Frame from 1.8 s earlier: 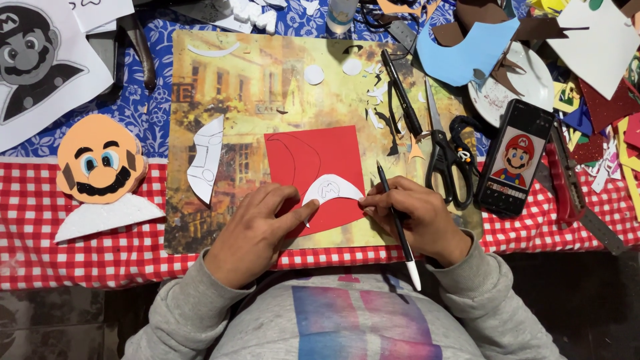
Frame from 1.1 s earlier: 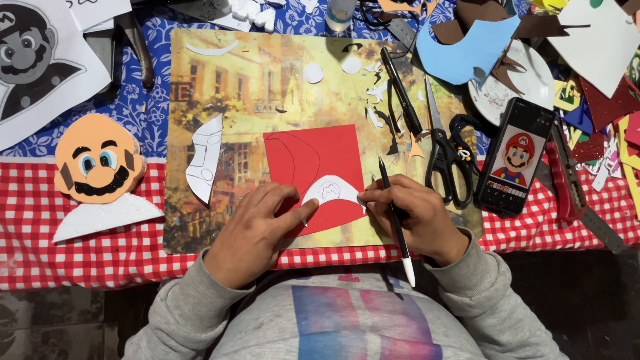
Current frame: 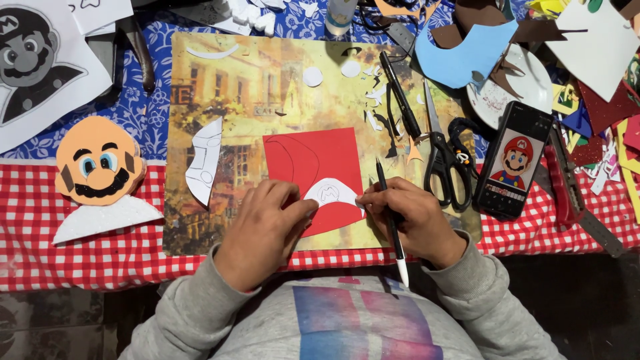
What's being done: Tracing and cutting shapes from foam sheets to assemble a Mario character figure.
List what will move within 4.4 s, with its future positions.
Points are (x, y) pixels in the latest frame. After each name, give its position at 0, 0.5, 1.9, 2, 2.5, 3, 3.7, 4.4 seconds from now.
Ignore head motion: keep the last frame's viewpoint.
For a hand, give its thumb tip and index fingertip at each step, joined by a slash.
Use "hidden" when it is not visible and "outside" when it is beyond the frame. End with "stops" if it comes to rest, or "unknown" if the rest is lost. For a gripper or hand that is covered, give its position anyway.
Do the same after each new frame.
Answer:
white paper hat template with M logo: (331, 191) (329, 192) (305, 200) stops
black pen with white cap: (393, 222) (390, 224) (346, 175) (345, 175) (341, 183) (339, 182) stops
left hand: (307, 225)/(312, 206) (308, 235)/(314, 206) (388, 257)/(351, 211) (387, 256)/(351, 214) (388, 257)/(352, 254) (388, 257)/(350, 260) (390, 261)/(354, 269) (390, 261)/(347, 233)
right hand: (369, 215)/(360, 197) (369, 214)/(359, 199) (320, 205)/(315, 201) (320, 205)/(316, 201) (317, 217)/(311, 211) (316, 216)/(313, 208) (316, 217)/(311, 213) (313, 209)/(309, 201)

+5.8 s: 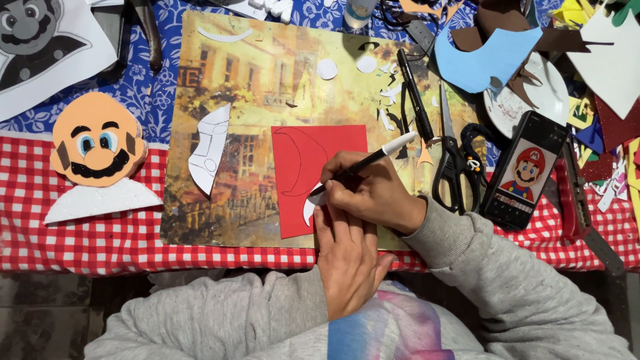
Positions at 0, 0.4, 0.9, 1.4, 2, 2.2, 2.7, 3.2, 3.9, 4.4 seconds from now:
black pen with white cap: (363, 164) (369, 157) (383, 152) (384, 153) (400, 160) (404, 174) (417, 187) (431, 213) (444, 234) (439, 229)
left hand: (394, 261)/(358, 221) (393, 259)/(355, 228) (391, 256)/(352, 215) (392, 257)/(353, 208) (392, 259)/(355, 200) (384, 248)/(354, 206) (364, 220)/(357, 196) (370, 212)/(360, 205) (369, 213)/(358, 206) (369, 216)/(361, 200)
right hand: (331, 186)/(329, 180) (336, 178)/(334, 172) (347, 165)/(347, 164) (349, 165)/(348, 165) (361, 170)/(361, 165) (366, 177)/(367, 170) (378, 187)/(378, 177) (389, 206)/(390, 200) (401, 221)/(402, 214) (396, 218)/(398, 210)

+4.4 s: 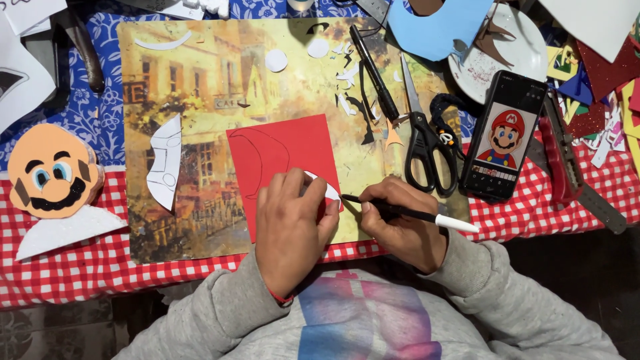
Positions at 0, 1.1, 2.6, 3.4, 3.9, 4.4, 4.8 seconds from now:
black pen with white cap: (410, 212) (415, 217) (415, 205) (414, 195) (408, 192) (395, 193) (383, 193)
left hand: (336, 208)/(325, 193) (337, 206)/(326, 193) (317, 208)/(320, 199) (308, 212)/(320, 197) (308, 209)/(321, 195) (300, 212)/(324, 195) (299, 211)/(324, 194)
right hand: (365, 207)/(367, 198) (370, 213)/(370, 208) (369, 208)/(368, 204) (368, 202)/(368, 200) (364, 200)/(363, 197) (352, 200)/(350, 194) (341, 201)/(341, 196)

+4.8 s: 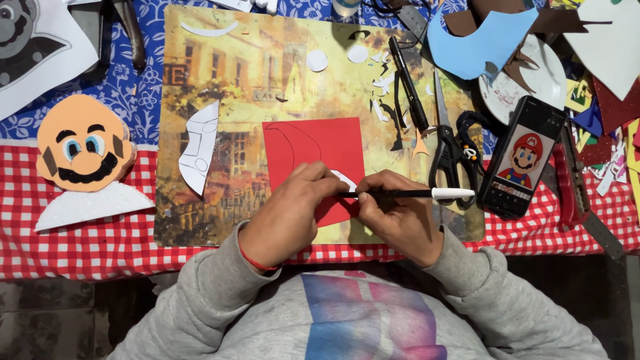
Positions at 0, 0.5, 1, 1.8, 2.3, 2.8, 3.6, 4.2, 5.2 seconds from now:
black pen with white cap: (404, 193) (394, 194) (389, 194) (378, 201) (383, 191) (380, 197) (376, 200) (375, 199) (441, 203)
left hand: (318, 204)/(345, 189) (311, 197)/(344, 159) (314, 190)/(339, 153) (322, 196)/(337, 152) (306, 204)/(333, 158) (309, 202)/(332, 160) (309, 201)/(334, 159) (307, 197)/(333, 160) (311, 206)/(331, 177)
right hand: (361, 197)/(361, 193) (352, 199)/(350, 193) (348, 199)/(348, 194) (337, 207)/(337, 202) (342, 197)/(342, 196) (339, 202)/(339, 198) (335, 209)/(333, 205) (335, 211)/(335, 207) (399, 175)/(390, 161)

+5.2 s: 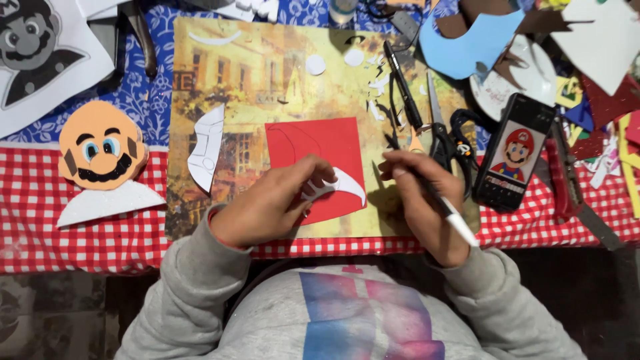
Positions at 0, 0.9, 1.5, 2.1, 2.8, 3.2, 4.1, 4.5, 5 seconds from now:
red foam sheet: (315, 165) (330, 187) (345, 192) (317, 143) (305, 86) (320, 102) (298, 113) (299, 109) (290, 115)
white paper hat template with M logo: (332, 183) (332, 183) (327, 184) (332, 169) hidden hidden hidden hidden hidden
black pen with white cap: (436, 197) (372, 208) (373, 213) (391, 182) (373, 169) stops
black-handled scissors: (441, 138) (441, 138) (441, 138) (441, 138) (441, 138) (441, 138) (436, 146) (434, 143) (435, 180)
left hand: (311, 204)/(329, 176) (308, 217)/(285, 185) (306, 220)/(278, 193) (291, 201)/(274, 172) (298, 179)/(294, 136) (287, 163)/(278, 102) (314, 168)/(304, 132) (314, 166)/(304, 133) (303, 184)/(293, 150)
right hand: (396, 172)/(387, 159) (369, 191)/(366, 174) (365, 197)/(365, 181) (377, 175)/(369, 143) (406, 141)/(389, 90) (457, 114)/(461, 101) (444, 161)/(454, 148) (432, 174)/(449, 151) (426, 218)/(432, 181)

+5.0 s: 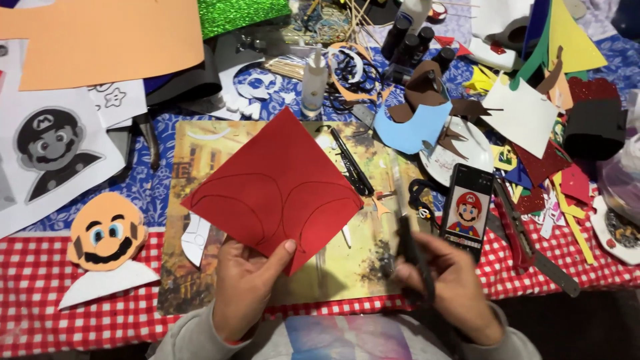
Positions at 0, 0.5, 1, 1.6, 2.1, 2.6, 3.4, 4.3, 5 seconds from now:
red foam sheet: (275, 192) (294, 204) (303, 211) (300, 213) (295, 208) (297, 209) (291, 208) (290, 200) (291, 196)
black-handled scissors: (406, 235) (381, 243) (382, 240) (379, 240) (378, 246) (378, 246) (374, 251) (368, 257) (363, 267)
left hand: (289, 244)/(280, 217) (309, 254)/(303, 228) (317, 259)/(311, 232) (314, 263)/(308, 238) (302, 260)/(297, 230) (303, 261)/(297, 230) (295, 262)/(291, 229) (274, 249)/(263, 204) (254, 240)/(242, 195)
right hand: (400, 270)/(402, 236) (401, 293)/(356, 248) (399, 291)/(360, 253) (389, 288)/(359, 247) (390, 293)/(357, 257) (394, 293)/(356, 256) (386, 296)/(358, 263) (375, 299)/(359, 278) (367, 307)/(361, 287)

